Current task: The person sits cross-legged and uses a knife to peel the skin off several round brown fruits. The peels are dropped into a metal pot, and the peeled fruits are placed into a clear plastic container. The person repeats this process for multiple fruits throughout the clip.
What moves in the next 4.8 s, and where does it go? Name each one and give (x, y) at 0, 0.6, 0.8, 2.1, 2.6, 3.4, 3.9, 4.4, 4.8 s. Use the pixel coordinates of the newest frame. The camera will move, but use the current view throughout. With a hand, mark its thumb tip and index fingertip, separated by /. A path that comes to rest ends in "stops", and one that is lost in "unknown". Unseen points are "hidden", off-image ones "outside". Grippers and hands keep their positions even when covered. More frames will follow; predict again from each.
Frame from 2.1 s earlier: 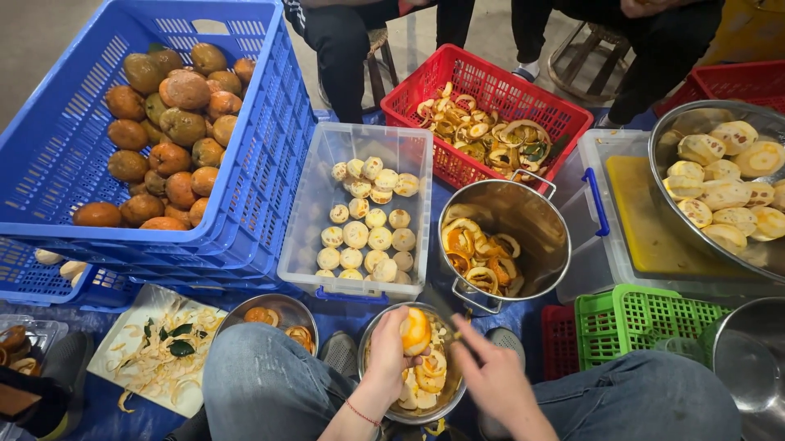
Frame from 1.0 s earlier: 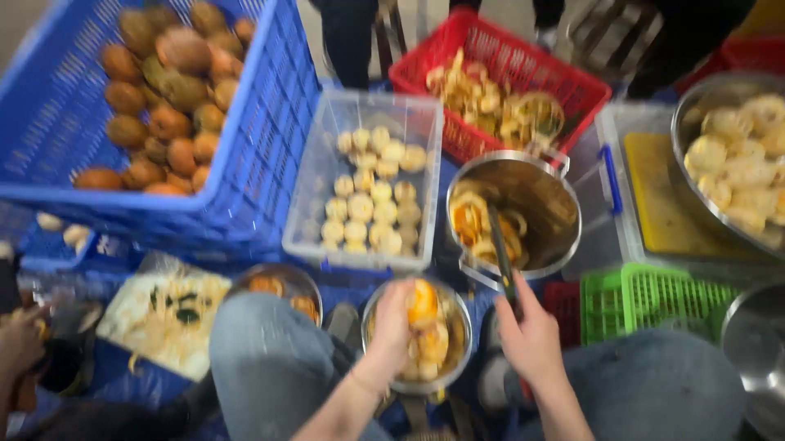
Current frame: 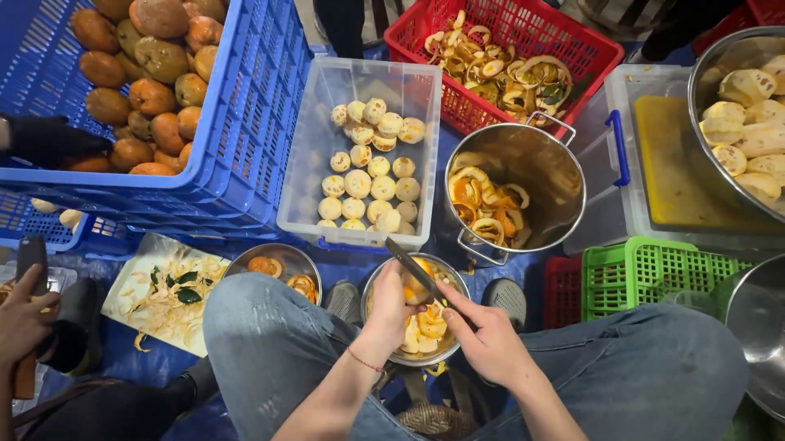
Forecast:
cleaver knife with red handle: (442, 292) (472, 257) (447, 279) (449, 265) (467, 267) (437, 267) (449, 268) (458, 263) (438, 268)
partly peeled round orange fruit: (416, 281) (432, 244) (431, 239) (427, 247) (434, 265) (427, 248) (430, 263) (437, 253) (431, 245)
left hand: (401, 264)/(417, 264) (426, 212)/(439, 225) (418, 216)/(430, 224) (416, 225)/(435, 225) (433, 230)/(452, 240) (421, 218)/(438, 220) (430, 228)/(454, 233) (428, 236)/(444, 234) (426, 215)/(436, 231)
right hand: (449, 314)/(437, 282) (482, 281)/(476, 249) (458, 300)/(453, 272) (467, 293)/(462, 257) (480, 289)/(466, 249) (455, 292)/(449, 243) (468, 295)/(459, 245) (474, 291)/(469, 248) (454, 294)/(452, 249)

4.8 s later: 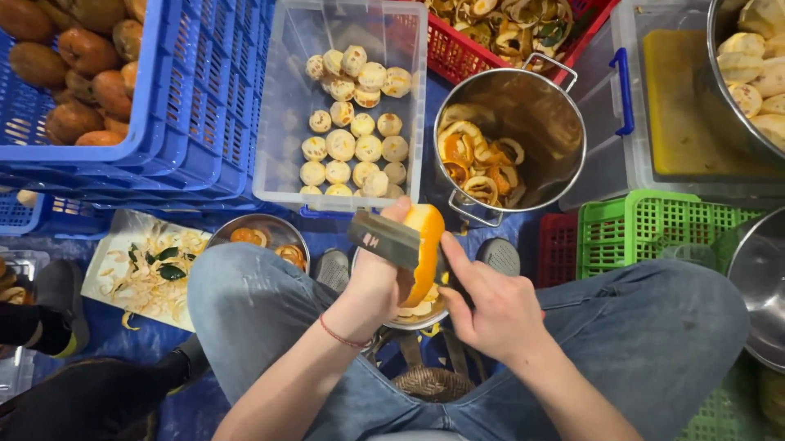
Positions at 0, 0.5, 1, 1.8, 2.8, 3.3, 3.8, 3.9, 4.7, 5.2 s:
cleaver knife with red handle: (427, 261) (445, 253) (438, 263) (442, 266) (438, 266) (435, 261) (444, 268) (446, 261) (440, 263) (456, 267)
partly peeled round orange fruit: (418, 232) (419, 237) (422, 241) (420, 255) (413, 252) (426, 244) (417, 246) (423, 247) (428, 247) (419, 257)
left hand: (411, 200)/(424, 214) (404, 214)/(422, 222) (400, 198)/(433, 212) (422, 232)/(437, 230) (415, 228)/(431, 234) (421, 215)/(436, 241) (393, 212)/(411, 220) (396, 217)/(413, 225) (420, 221)/(438, 225) (409, 231)/(427, 225)
right hand: (445, 288)/(441, 238) (458, 285)/(456, 232) (456, 291)/(454, 246) (458, 297)/(450, 241) (456, 297)/(451, 247) (455, 290)/(451, 244) (465, 304)/(458, 246) (461, 296)/(459, 240) (459, 291)/(455, 244) (468, 300)/(465, 241)

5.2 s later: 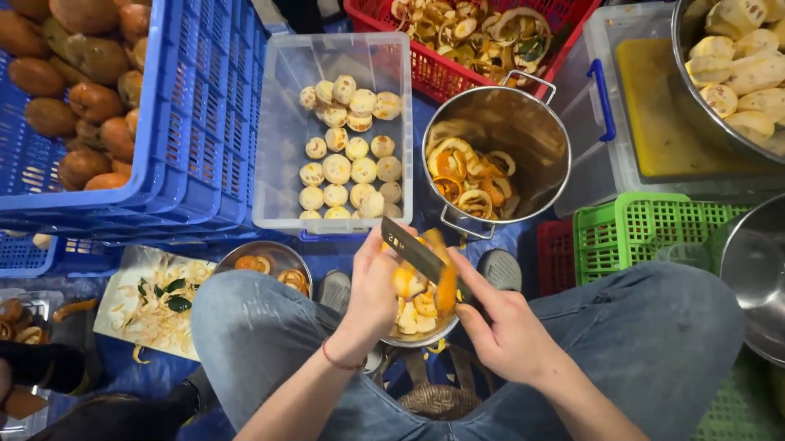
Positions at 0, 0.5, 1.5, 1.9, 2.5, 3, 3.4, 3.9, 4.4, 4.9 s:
cleaver knife with red handle: (446, 277) (481, 250) (418, 274) (420, 277) (418, 282) (416, 275) (419, 268) (410, 274) (407, 275) (423, 272)
partly peeled round orange fruit: (410, 269) (379, 242) (377, 229) (368, 227) (375, 237) (388, 246) (380, 234) (397, 250) (409, 258) (403, 264)
left hand: (398, 245)/(415, 238) (358, 221)/(384, 220) (344, 209)/(376, 209) (334, 207)/(370, 212) (341, 220)/(383, 218) (362, 225)/(401, 223) (351, 214)/(383, 217) (375, 227)/(403, 225) (391, 239)/(422, 240) (399, 237)/(417, 245)
right hand: (460, 309)/(453, 251) (498, 219)/(488, 276) (430, 298)/(441, 243) (432, 300)/(446, 247) (431, 308)/(443, 246) (434, 301)/(447, 239) (428, 292)/(442, 235) (429, 297)/(440, 241) (430, 305)/(426, 252) (444, 303)/(428, 256)

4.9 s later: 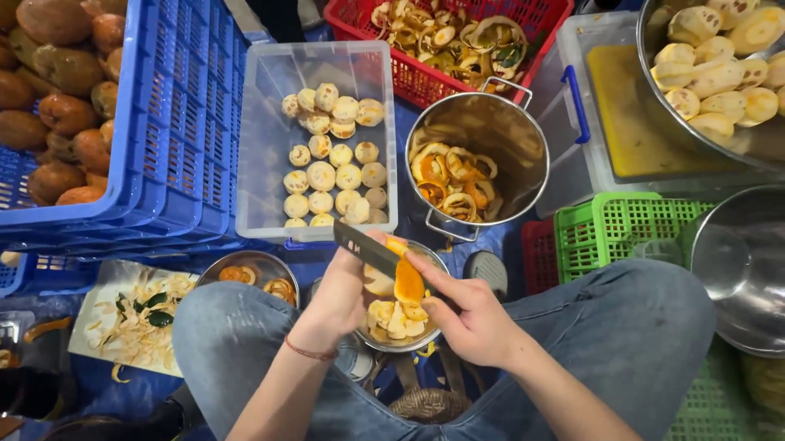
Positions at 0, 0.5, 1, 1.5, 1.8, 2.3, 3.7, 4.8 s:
cleaver knife with red handle: (406, 271) (494, 209) (399, 284) (404, 285) (403, 285) (435, 268) (403, 272) (399, 289)
partly peeled round orange fruit: (386, 265) (363, 244) (361, 239) (361, 248) (373, 257) (393, 255) (399, 259) (391, 272)
left hand: (382, 238)/(400, 244) (337, 214)/(365, 224) (340, 218)/(365, 218) (335, 227)/(370, 226) (357, 240)/(387, 238) (377, 241)/(393, 230) (380, 240)/(407, 239) (384, 249)/(385, 265)
right hand: (428, 300)/(411, 255) (498, 167)/(495, 218) (416, 305)/(426, 243) (421, 306)/(431, 248) (421, 311)/(424, 248) (439, 277)/(420, 234) (418, 303)/(414, 248) (418, 317)/(415, 257)

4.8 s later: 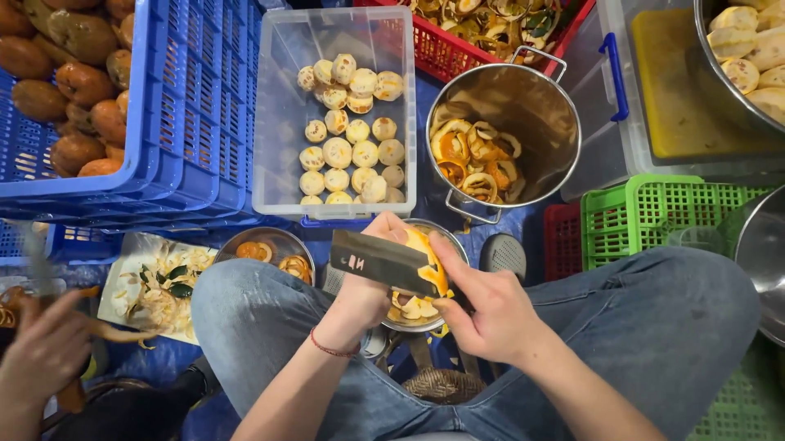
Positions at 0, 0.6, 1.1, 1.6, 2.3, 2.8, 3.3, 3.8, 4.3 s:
cleaver knife with red handle: (420, 272) (425, 259) (426, 277) (472, 278) (427, 276) (415, 274) (430, 260) (426, 271) (423, 287)
partly peeled round orange fruit: (412, 254) (423, 246) (412, 254) (374, 239) (388, 231) (395, 236) (417, 267) (411, 242) (404, 246)
left hand: (406, 230)/(405, 246) (401, 241)/(416, 236) (393, 226)/(419, 236) (357, 200)/(388, 214) (374, 200)/(400, 219) (384, 225)/(404, 216) (416, 243)/(431, 237) (420, 242)/(414, 217) (384, 234)/(404, 222)
right hand: (438, 301)/(438, 239) (448, 292)/(447, 233) (449, 301)/(449, 243) (468, 265)/(445, 250) (444, 299)/(455, 243) (431, 303)/(444, 238) (449, 298)/(435, 236) (443, 302)/(459, 238) (437, 319)/(452, 252)

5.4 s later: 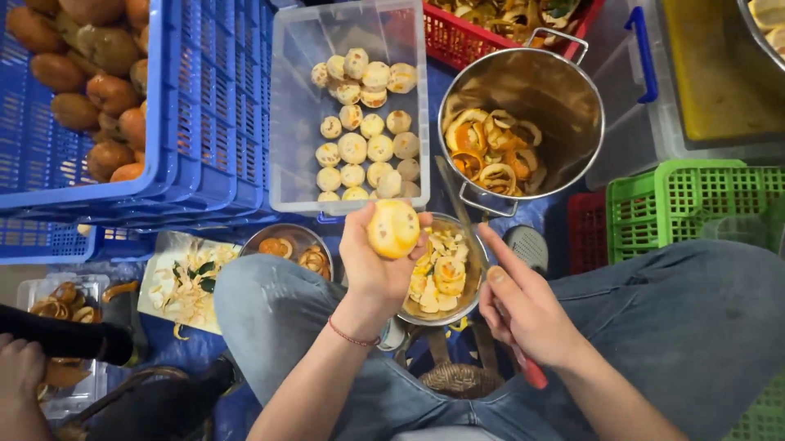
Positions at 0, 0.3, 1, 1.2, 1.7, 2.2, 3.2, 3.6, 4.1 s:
cleaver knife with red handle: (481, 260) (493, 264) (449, 275) (448, 281) (441, 277) (445, 272) (440, 247) (466, 303) (439, 283)
partly peeled round orange fruit: (392, 229) (397, 225) (392, 227) (400, 234) (411, 241) (413, 238) (427, 276) (383, 222) (395, 236)
left hand: (372, 202)/(403, 206) (369, 195)/(408, 195) (369, 192)/(415, 212) (385, 202)/(421, 216) (407, 206)/(426, 246) (403, 209)/(429, 239) (425, 252)/(455, 238) (367, 193)/(390, 200) (384, 198)/(409, 229)
right hand: (489, 272)/(480, 225) (490, 275)/(489, 219) (463, 297)/(479, 238) (461, 298)/(474, 240) (456, 297)/(466, 238) (456, 296)/(471, 236) (460, 283)/(447, 228) (460, 279)/(481, 337) (452, 307)/(471, 244)

